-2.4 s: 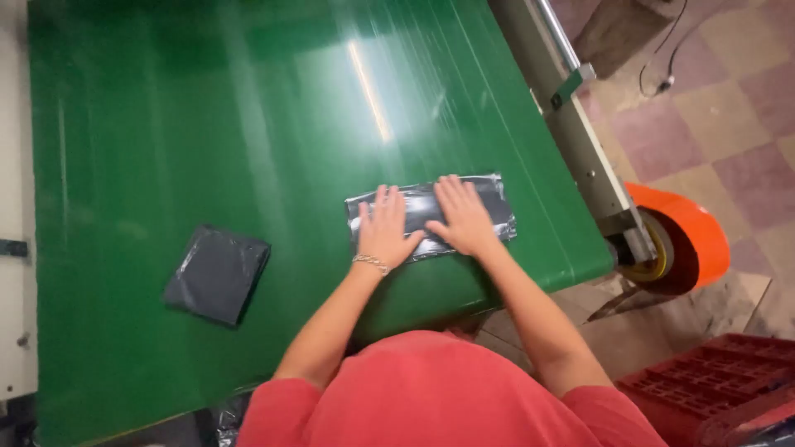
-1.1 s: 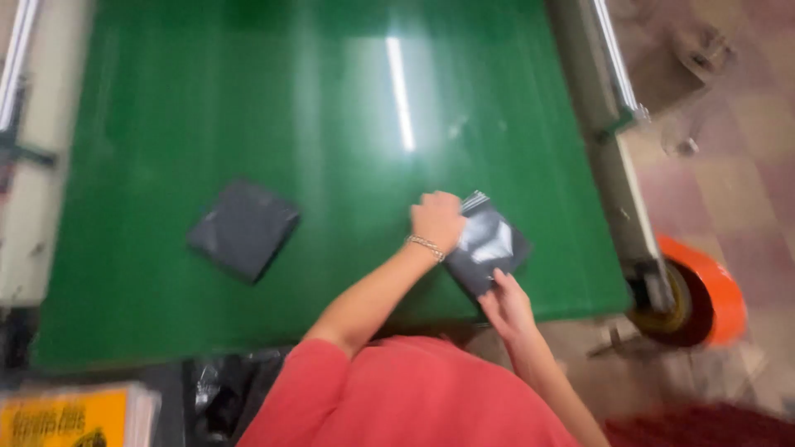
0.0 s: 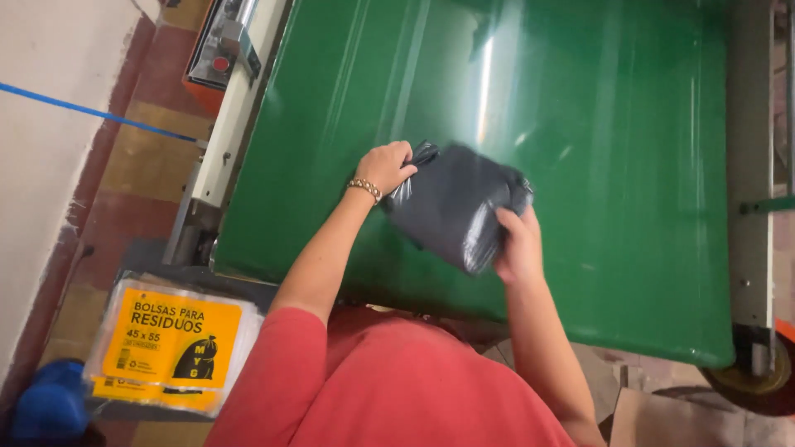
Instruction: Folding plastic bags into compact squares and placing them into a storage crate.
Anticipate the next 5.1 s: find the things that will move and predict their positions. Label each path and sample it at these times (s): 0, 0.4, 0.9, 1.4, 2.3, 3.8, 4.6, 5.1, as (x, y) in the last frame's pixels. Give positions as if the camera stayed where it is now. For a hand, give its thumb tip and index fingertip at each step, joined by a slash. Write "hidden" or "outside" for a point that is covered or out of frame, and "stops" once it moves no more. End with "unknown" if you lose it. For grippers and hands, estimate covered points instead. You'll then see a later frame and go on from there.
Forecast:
black plastic bag: (462, 206) (428, 189) (447, 216) outside outside hidden hidden hidden
folded black plastic bag: (416, 168) (423, 191) (444, 217) outside outside hidden hidden hidden
left hand: (414, 169)/(405, 162) (421, 145)/(405, 152) (458, 194)/(449, 180) outside/(743, 383) outside (503, 323)/(509, 319) (432, 250)/(431, 208) (423, 277)/(423, 223)
right hand: (497, 209)/(504, 192) (454, 195)/(458, 190) (469, 218)/(523, 182) outside outside (567, 372)/(568, 364) (491, 212)/(495, 202) (452, 229)/(456, 228)

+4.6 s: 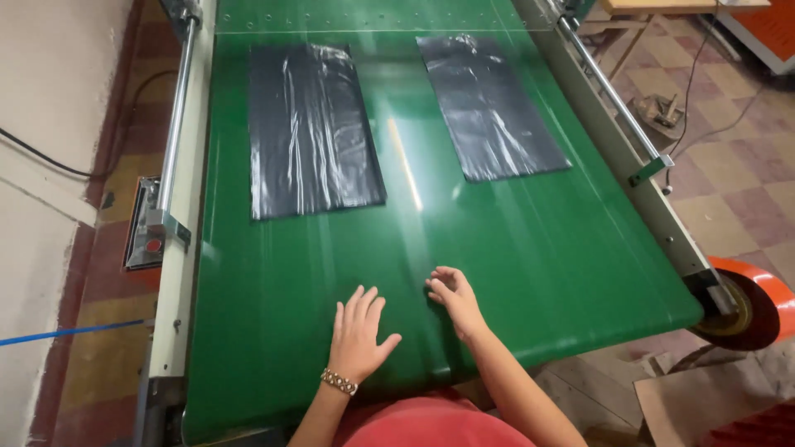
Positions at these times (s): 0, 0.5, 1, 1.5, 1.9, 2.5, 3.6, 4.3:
black plastic bag: (313, 129) (313, 129) (317, 236) (317, 240) (319, 238) (323, 238) (346, 252) (349, 243)
left hand: (398, 337)/(382, 301) (401, 366)/(382, 316) (372, 320)/(361, 309) (371, 319)/(368, 316) (372, 319)/(370, 317) (371, 334)/(369, 327) (270, 208)/(265, 207) (292, 208)/(279, 194)
right hand: (435, 281)/(436, 271) (411, 309)/(416, 306) (405, 309)/(410, 307) (391, 320)/(403, 318) (393, 330)/(408, 314) (401, 331)/(388, 303) (403, 210)/(410, 204) (379, 196)/(387, 175)

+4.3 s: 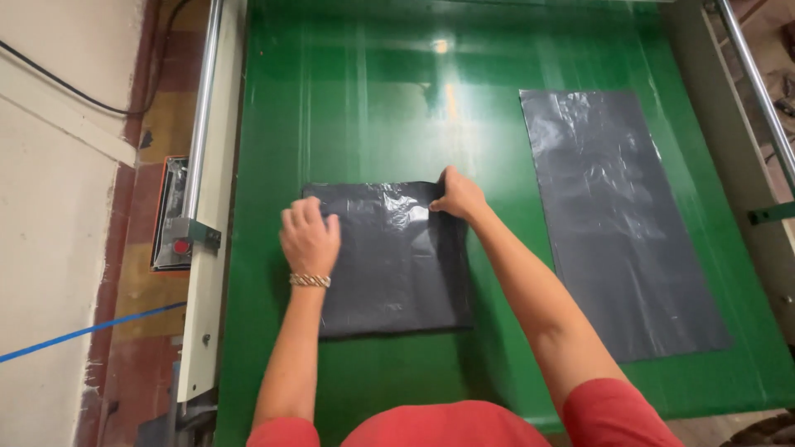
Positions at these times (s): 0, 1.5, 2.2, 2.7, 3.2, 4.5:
black plastic bag: (391, 258) (375, 324) (384, 332) (419, 346) (392, 351) (399, 353)
black plastic bag: (617, 223) (617, 223) (617, 223) (617, 223) (624, 246) (631, 321)
left hand: (331, 221)/(318, 205) (387, 317)/(375, 278) (330, 382)/(319, 387) (377, 332)/(365, 340) (363, 333)/(353, 322) (576, 370)/(572, 357)
right hand: (431, 208)/(443, 182) (360, 357)/(383, 296) (343, 391)/(338, 354) (436, 349)/(431, 363) (657, 343)/(661, 337) (750, 404)/(722, 369)

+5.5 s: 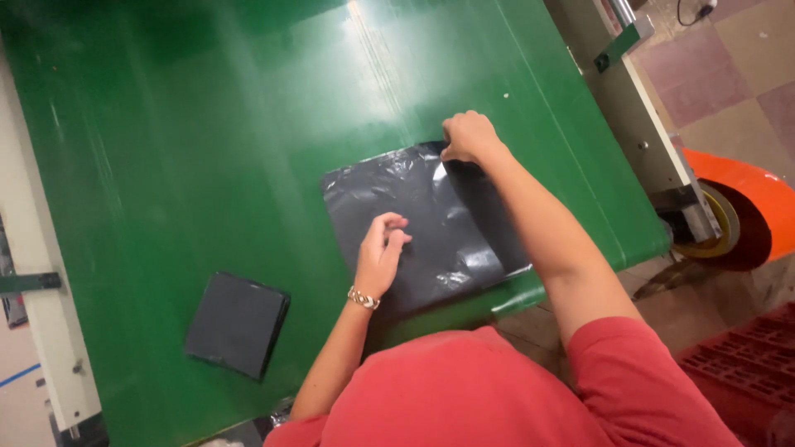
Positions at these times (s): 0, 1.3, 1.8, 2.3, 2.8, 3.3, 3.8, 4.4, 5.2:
black plastic bag: (237, 324) (237, 324) (237, 324) (237, 324) (236, 319) (251, 311) (252, 345) (525, 428) outside
black plastic bag: (422, 226) (445, 295) (470, 277) (404, 320) (165, 367) (175, 359) (204, 412) outside outside
left hand: (396, 230)/(399, 220) (431, 337)/(419, 331) (460, 253)/(440, 243) (421, 293)/(412, 278) (208, 307)/(190, 306) (235, 300)/(208, 293) (239, 347)/(233, 336) (489, 407)/(479, 386) outside
right hand: (443, 158)/(450, 141) (419, 336)/(413, 314) (498, 276)/(492, 276) (461, 289)/(478, 264) (265, 329)/(272, 311) (268, 324)/(287, 287) (258, 353)/(242, 307) outside outside

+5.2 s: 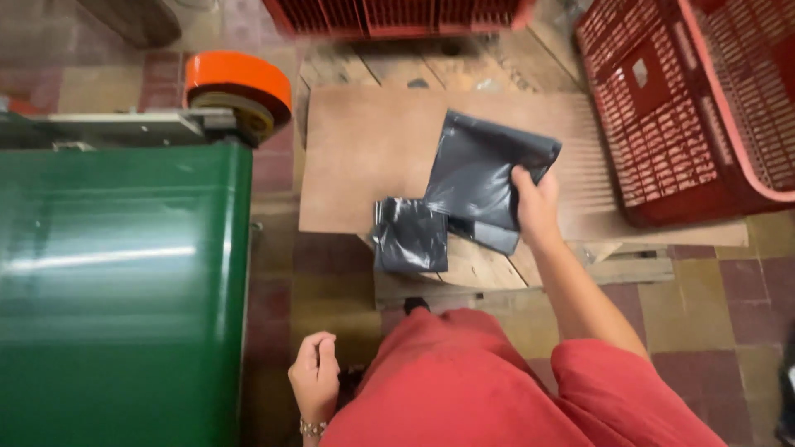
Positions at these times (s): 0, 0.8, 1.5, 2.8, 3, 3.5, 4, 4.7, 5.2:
black plastic bag: (488, 171) (605, 239) outside hidden hidden hidden hidden hidden hidden
black plastic bag: (488, 171) (606, 240) outside hidden hidden hidden hidden hidden hidden
left hand: (326, 342)/(335, 339) (392, 332)/(394, 332) (721, 136)/(725, 113) (458, 345)/(445, 337) (455, 362)/(446, 356) outside outside outside outside
right hand: (518, 169)/(516, 160) (642, 244)/(643, 241) outside outside (462, 26)/outside outside outside outside outside

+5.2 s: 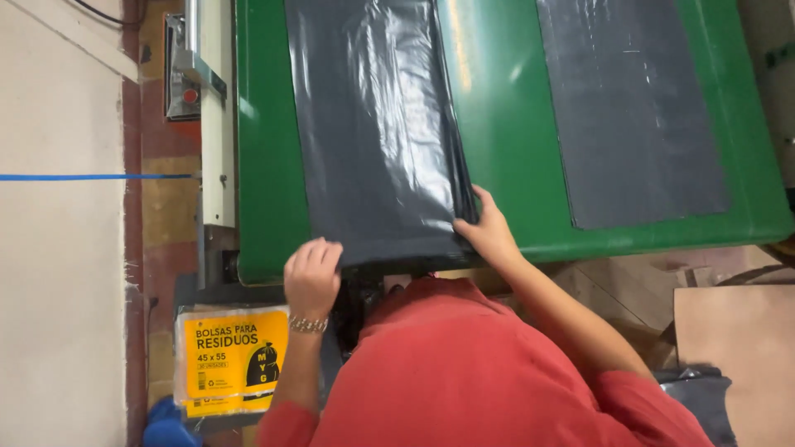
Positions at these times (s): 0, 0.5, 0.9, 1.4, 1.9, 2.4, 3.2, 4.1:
black plastic bag: (383, 134) (392, 146) (391, 113) (393, 106) (393, 98) (396, 94) (389, 125) (383, 126)
left hand: (333, 259)/(342, 249) (372, 213)/(375, 202) (337, 45)/(330, 42) (329, 34)/(319, 35) (322, 140)/(308, 128) (387, 111)/(370, 90) (296, 85)/(337, 92) (348, 170)/(332, 129)
right hand: (456, 224)/(471, 189) (465, 129)/(421, 157) (467, 114)/(440, 137) (469, 133)/(468, 131) (466, 138)/(476, 121) (450, 50)/(466, 14) (454, 154)/(446, 144) (422, 139)/(451, 98)

